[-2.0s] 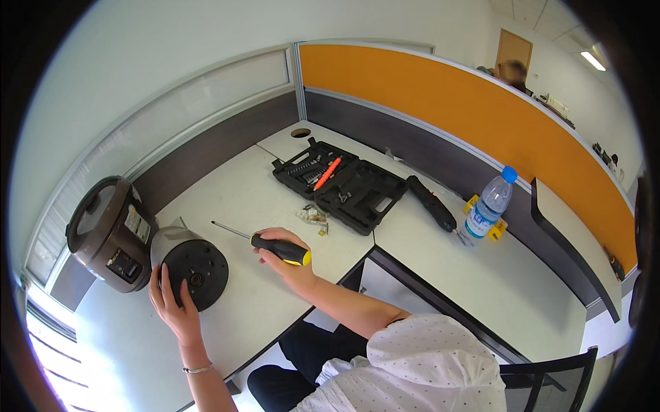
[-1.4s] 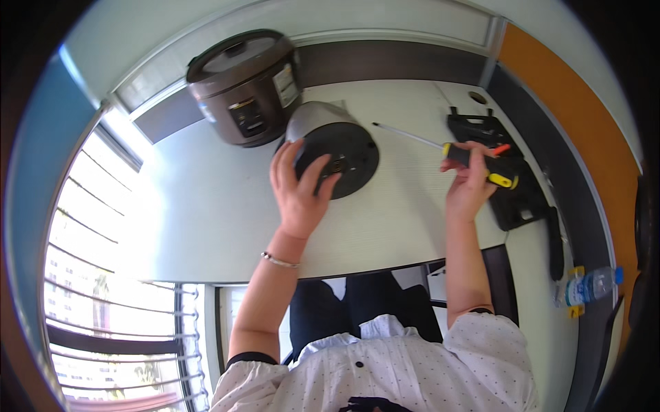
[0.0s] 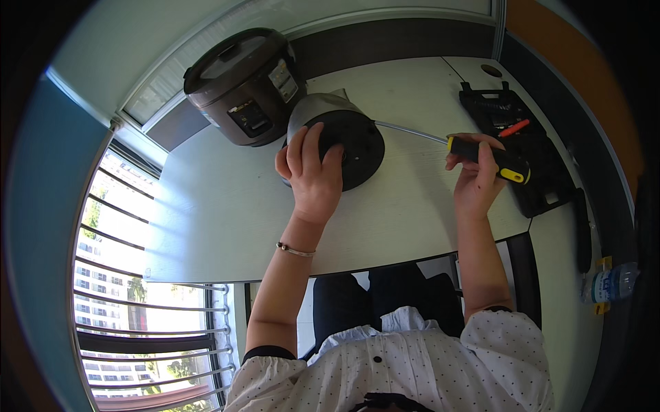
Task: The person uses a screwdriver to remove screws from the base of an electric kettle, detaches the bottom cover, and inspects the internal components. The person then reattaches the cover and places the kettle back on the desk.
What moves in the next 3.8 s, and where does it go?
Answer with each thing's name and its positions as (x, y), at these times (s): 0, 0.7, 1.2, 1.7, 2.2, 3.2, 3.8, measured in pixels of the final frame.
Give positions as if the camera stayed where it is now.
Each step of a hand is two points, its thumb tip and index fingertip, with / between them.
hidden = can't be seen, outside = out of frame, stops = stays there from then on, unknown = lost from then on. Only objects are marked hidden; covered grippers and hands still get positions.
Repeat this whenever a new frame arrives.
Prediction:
black and yellow screwdriver: hidden (475, 148) (473, 149) (446, 181) (420, 221) stops
left hand: (338, 151)/(339, 147) (398, 200)/(398, 197) (384, 179)/(383, 171) (330, 153)/(306, 123) (329, 149)/(307, 127) unknown

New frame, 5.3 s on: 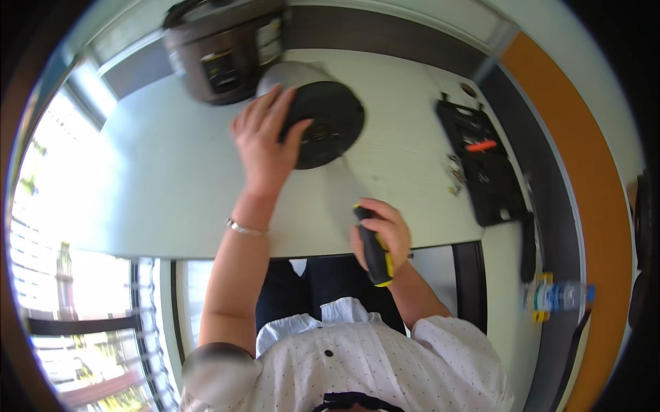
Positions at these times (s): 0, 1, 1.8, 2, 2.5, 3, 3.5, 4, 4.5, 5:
steel electric kettle with black base: (312, 115) (307, 117) (330, 112) (308, 116) stops
black and yellow screwdriver: (366, 222) (357, 217) (334, 192) (326, 183) (345, 180) (348, 182) (352, 185) (354, 189) stops
black cordless electric screwdriver: (528, 247) (528, 247) (528, 247) (528, 247) (528, 242) (544, 240) (552, 192) (513, 190) stops
left hand: (305, 121)/(293, 91) (284, 112)/(276, 87) (351, 171)/(354, 159) (344, 165)/(347, 156) (353, 162)/(352, 154) (356, 164)/(356, 156) stops
right hand: (352, 225)/(366, 220) (336, 220)/(358, 208) (367, 211)/(378, 180) (500, 187)/(512, 169) (523, 233)/(533, 229) (545, 223)/(556, 218) (548, 197)/(555, 177) (518, 207)/(507, 197) (517, 199)/(507, 186) (526, 205)/(509, 183)

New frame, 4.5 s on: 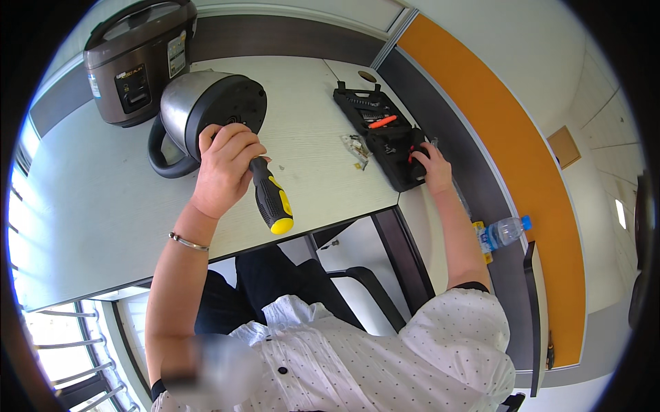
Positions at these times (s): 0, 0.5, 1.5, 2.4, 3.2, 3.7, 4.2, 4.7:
black and yellow screwdriver: (264, 180) (266, 182) (312, 163) (301, 185) (295, 187) (294, 192) stops
left hand: (261, 159)/(260, 150) (261, 160)/(260, 152) (237, 139)/(228, 110) (195, 122)/(179, 100) stops
right hand: (427, 164)/(414, 155) (437, 167)/(416, 151) (279, 156)/(292, 139) (277, 179)/(282, 169) (270, 178)/(273, 172) (271, 185)/(271, 181) stops

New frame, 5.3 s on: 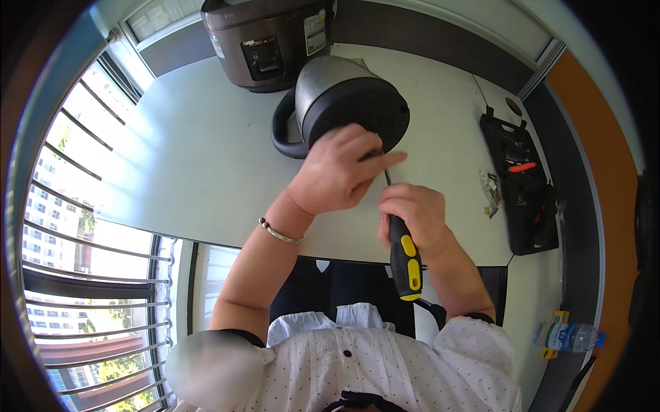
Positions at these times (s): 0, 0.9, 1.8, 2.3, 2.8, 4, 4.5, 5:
black and yellow screwdriver: (398, 227) (418, 213) (415, 229) (408, 227) (414, 220) (399, 222) (403, 218) (417, 214)
left hand: (373, 171)/(397, 156) (381, 169)/(397, 158) (331, 115)/(326, 86) stops
right hand: (381, 213)/(384, 205) (389, 209)/(408, 189) (395, 221)/(410, 208) (386, 219)/(401, 206) (393, 216)/(408, 200) (381, 213)/(393, 206) (387, 213)/(395, 198) (395, 207)/(407, 189)

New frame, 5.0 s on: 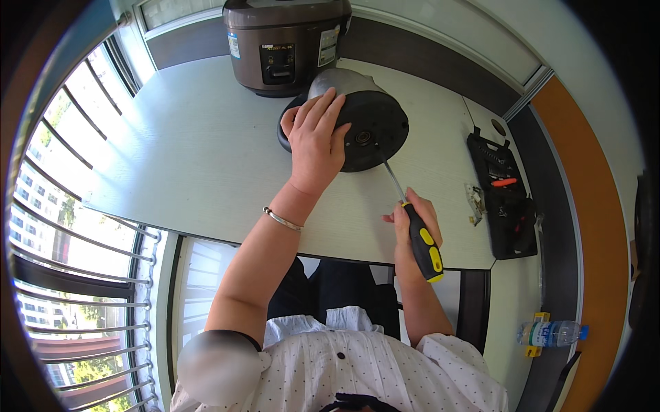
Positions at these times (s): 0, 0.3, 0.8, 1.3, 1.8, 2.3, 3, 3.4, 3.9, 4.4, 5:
black and yellow screwdriver: (414, 217) (393, 222) (392, 222) (390, 220) (396, 215) (407, 210) (400, 222) (393, 224) stops
right hand: (393, 211)/(405, 195) (381, 214)/(395, 208) (378, 221)/(380, 208) (377, 223)/(376, 207) (388, 216)/(392, 191) (424, 205)/(406, 200) (393, 223)/(394, 201) (387, 227)/(388, 202) (387, 227)/(388, 203) (397, 223)/(387, 214) (388, 227)/(385, 216)

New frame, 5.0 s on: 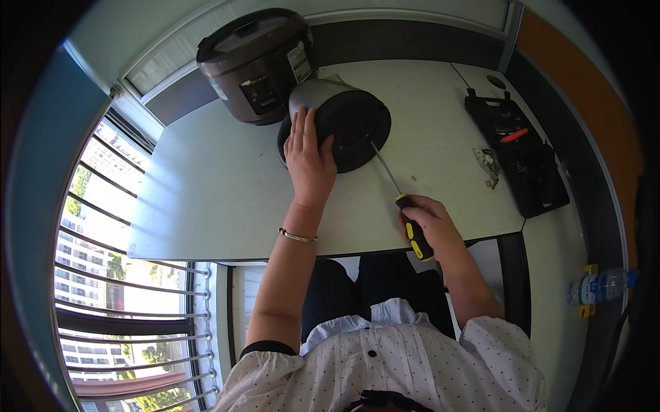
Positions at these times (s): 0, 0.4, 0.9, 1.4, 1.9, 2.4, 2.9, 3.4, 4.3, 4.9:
black and yellow screwdriver: (408, 210) (410, 207) (411, 206) (416, 202) (411, 208) (410, 208) (410, 209) (412, 214) (426, 234) (441, 223)
right hand: (400, 212)/(397, 203) (403, 213)/(411, 195) (404, 210)/(408, 192) (410, 211)/(418, 193) (402, 216)/(411, 196) (400, 215)/(410, 198) (400, 215)/(410, 197) (400, 222)/(410, 205) (415, 244)/(421, 225) (431, 229)/(435, 214)

